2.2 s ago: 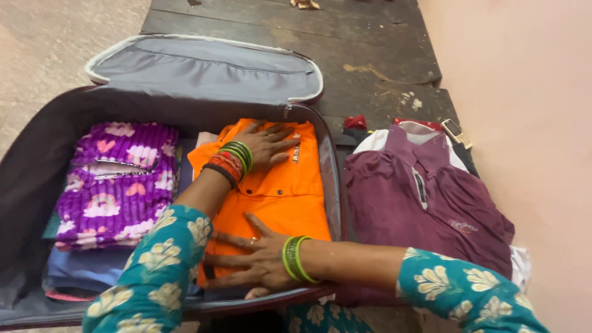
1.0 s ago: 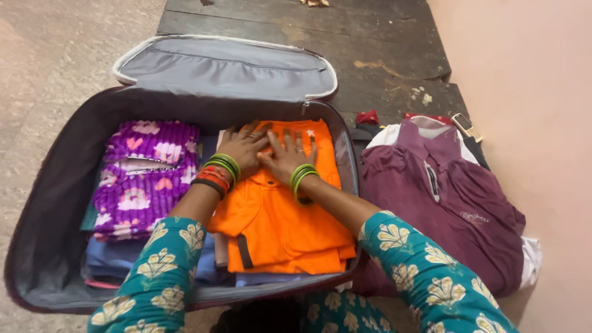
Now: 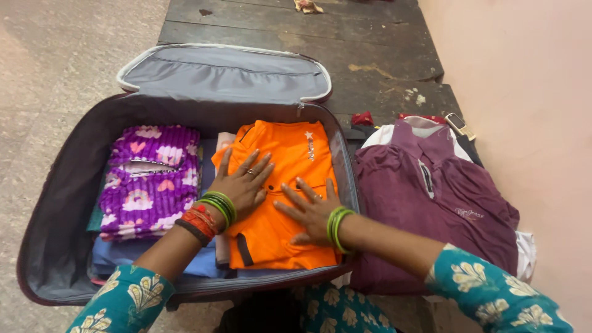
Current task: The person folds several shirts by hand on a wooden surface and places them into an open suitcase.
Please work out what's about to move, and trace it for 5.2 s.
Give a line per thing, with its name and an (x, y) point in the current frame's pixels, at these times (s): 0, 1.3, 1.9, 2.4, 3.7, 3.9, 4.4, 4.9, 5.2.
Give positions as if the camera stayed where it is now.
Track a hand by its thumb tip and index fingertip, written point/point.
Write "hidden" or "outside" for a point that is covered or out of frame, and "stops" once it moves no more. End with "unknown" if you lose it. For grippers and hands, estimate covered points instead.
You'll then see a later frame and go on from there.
left hand: (264, 194)/(269, 165) (309, 171)/(324, 149) (282, 157)/(287, 141) (304, 168)/(309, 149) (263, 148)/(270, 135) (261, 146)/(269, 135) (263, 149)/(265, 133) (310, 163)/(317, 141) (308, 157)/(305, 136)
right hand: (293, 245)/(275, 205) (290, 274)/(251, 275) (289, 273)/(251, 275) (284, 270)/(249, 273) (269, 245)/(234, 212) (265, 253)/(223, 227) (283, 282)/(245, 278) (329, 272)/(306, 275) (312, 266)/(293, 264)

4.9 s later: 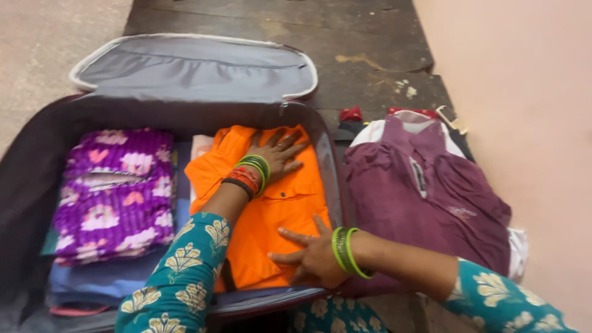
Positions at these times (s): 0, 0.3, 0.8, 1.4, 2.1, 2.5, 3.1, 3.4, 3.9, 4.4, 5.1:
maroon polo shirt: (424, 209) (424, 209) (424, 209) (424, 209) (424, 212) (444, 215) (500, 282) outside outside outside (469, 182)
left hand: (299, 166)/(305, 142) (296, 159)/(293, 137) (405, 276)/(416, 241) (370, 268)/(364, 238) (371, 270)/(365, 246) (370, 264)/(373, 238) (391, 238)/(385, 215) (432, 261)/(425, 225) (537, 250)/(559, 240) outside (449, 29)/(425, 21)
right hand: (319, 287)/(294, 289) (301, 280)/(281, 277) (363, 252)/(367, 219) (405, 222)/(420, 200) (335, 169)/(341, 169) (401, 171)/(397, 170) (485, 204)/(480, 197) outside unknown

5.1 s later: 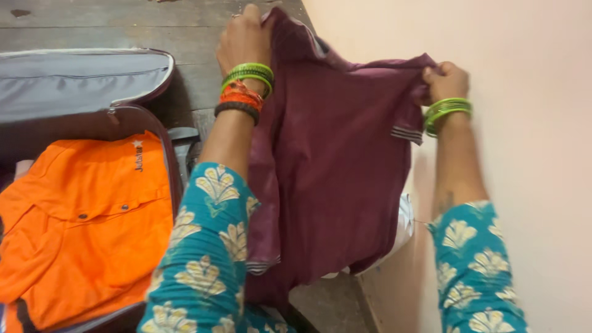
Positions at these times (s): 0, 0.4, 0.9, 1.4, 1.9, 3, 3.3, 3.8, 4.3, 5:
maroon polo shirt: (328, 166) (310, 189) (312, 199) (309, 201) (303, 190) (299, 186) stops
left hand: (275, 25)/(255, 19) (298, 185)/(279, 161) (258, 238)/(255, 238) (288, 252)/(274, 236) (267, 231)/(260, 215) (281, 231)/(266, 204) (282, 231)/(267, 205) (281, 230)/(266, 204) stops
right hand: (421, 74)/(423, 73) (342, 147)/(351, 125) (298, 212)/(305, 185) (235, 223)/(228, 202) (229, 172)/(221, 160) (284, 98)/(315, 90) (290, 110)/(311, 106) (265, 135)/(277, 110) (329, 124)/(330, 110) (387, 105)/(391, 109)

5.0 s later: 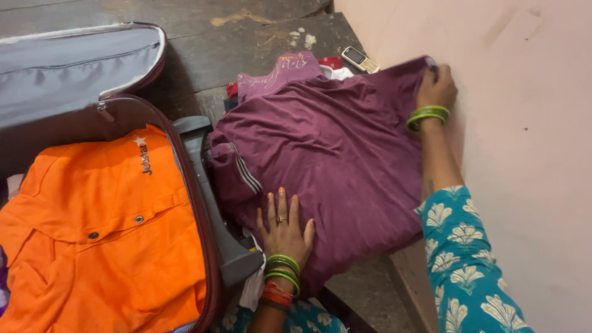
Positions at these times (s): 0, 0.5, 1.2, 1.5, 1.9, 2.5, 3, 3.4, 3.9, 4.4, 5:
maroon polo shirt: (324, 171) (319, 175) (323, 183) (325, 179) (323, 177) (312, 182) (311, 178) (322, 175) (308, 176) (303, 174) (308, 171)
left hand: (311, 222)/(293, 196) (312, 219)/(294, 195) (344, 185)/(336, 170) (338, 140)/(325, 123) (338, 109)/(328, 101) (283, 125)/(271, 114) (331, 89)/(323, 88) (344, 73)/(329, 48) (319, 164)/(325, 157) (318, 157)/(311, 148) (328, 192)/(337, 182)
right hand: (424, 70)/(428, 74) (332, 129)/(341, 106) (431, 223)/(440, 216) (441, 226)/(457, 212) (445, 225)/(452, 220) (386, 263)/(396, 247) (387, 269)/(393, 263) (372, 264)/(386, 258) (381, 278)/(382, 270) (360, 281)/(360, 272) (392, 251)/(391, 246)

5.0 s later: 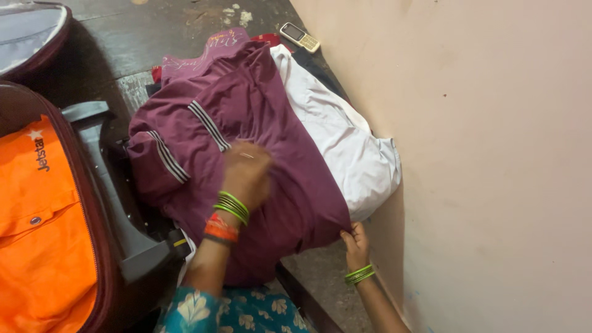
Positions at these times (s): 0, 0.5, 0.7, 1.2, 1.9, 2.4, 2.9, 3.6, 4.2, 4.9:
maroon polo shirt: (248, 155) (249, 156) (250, 158) (252, 159) (239, 164) (237, 159) (234, 159) (239, 152) (246, 155) (245, 166)
left hand: (262, 175)/(269, 164) (311, 226)/(304, 215) (306, 223)/(305, 204) (304, 225)/(312, 199) (306, 215)/(297, 185) (305, 220)/(297, 185) (303, 220)/(295, 189) (304, 216)/(296, 185) (311, 217)/(307, 189) (243, 258)/(237, 233)
right hand: (342, 230)/(342, 225) (329, 243)/(331, 231) (327, 260)/(330, 248) (331, 287)/(340, 286) (238, 160)/(225, 133) (213, 136)/(217, 111) (214, 96)/(214, 82) (274, 74)/(285, 51) (164, 165)/(183, 149) (223, 111)/(228, 85)

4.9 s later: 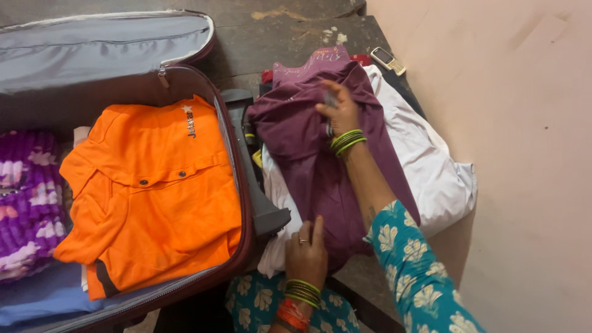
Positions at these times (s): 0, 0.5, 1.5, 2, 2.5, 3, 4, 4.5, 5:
maroon polo shirt: (333, 162) (336, 158) (334, 156) (334, 155) (334, 150) (340, 156) (338, 154) (336, 155) (346, 158)
left hand: (321, 243)/(320, 219) (331, 281)/(340, 254) (334, 266)/(334, 244) (335, 264)/(332, 241) (363, 291)/(356, 258) (333, 270)/(327, 263) (338, 270)/(331, 254) (332, 258)/(333, 259) (331, 255)/(326, 268)
right hand: (318, 113)/(325, 91) (327, 105)/(328, 90) (326, 114)/(326, 96) (328, 114)/(348, 88) (346, 101)/(352, 93) (354, 182)/(366, 181) (354, 268)/(348, 255) (349, 276)/(352, 269) (344, 217)/(350, 211)

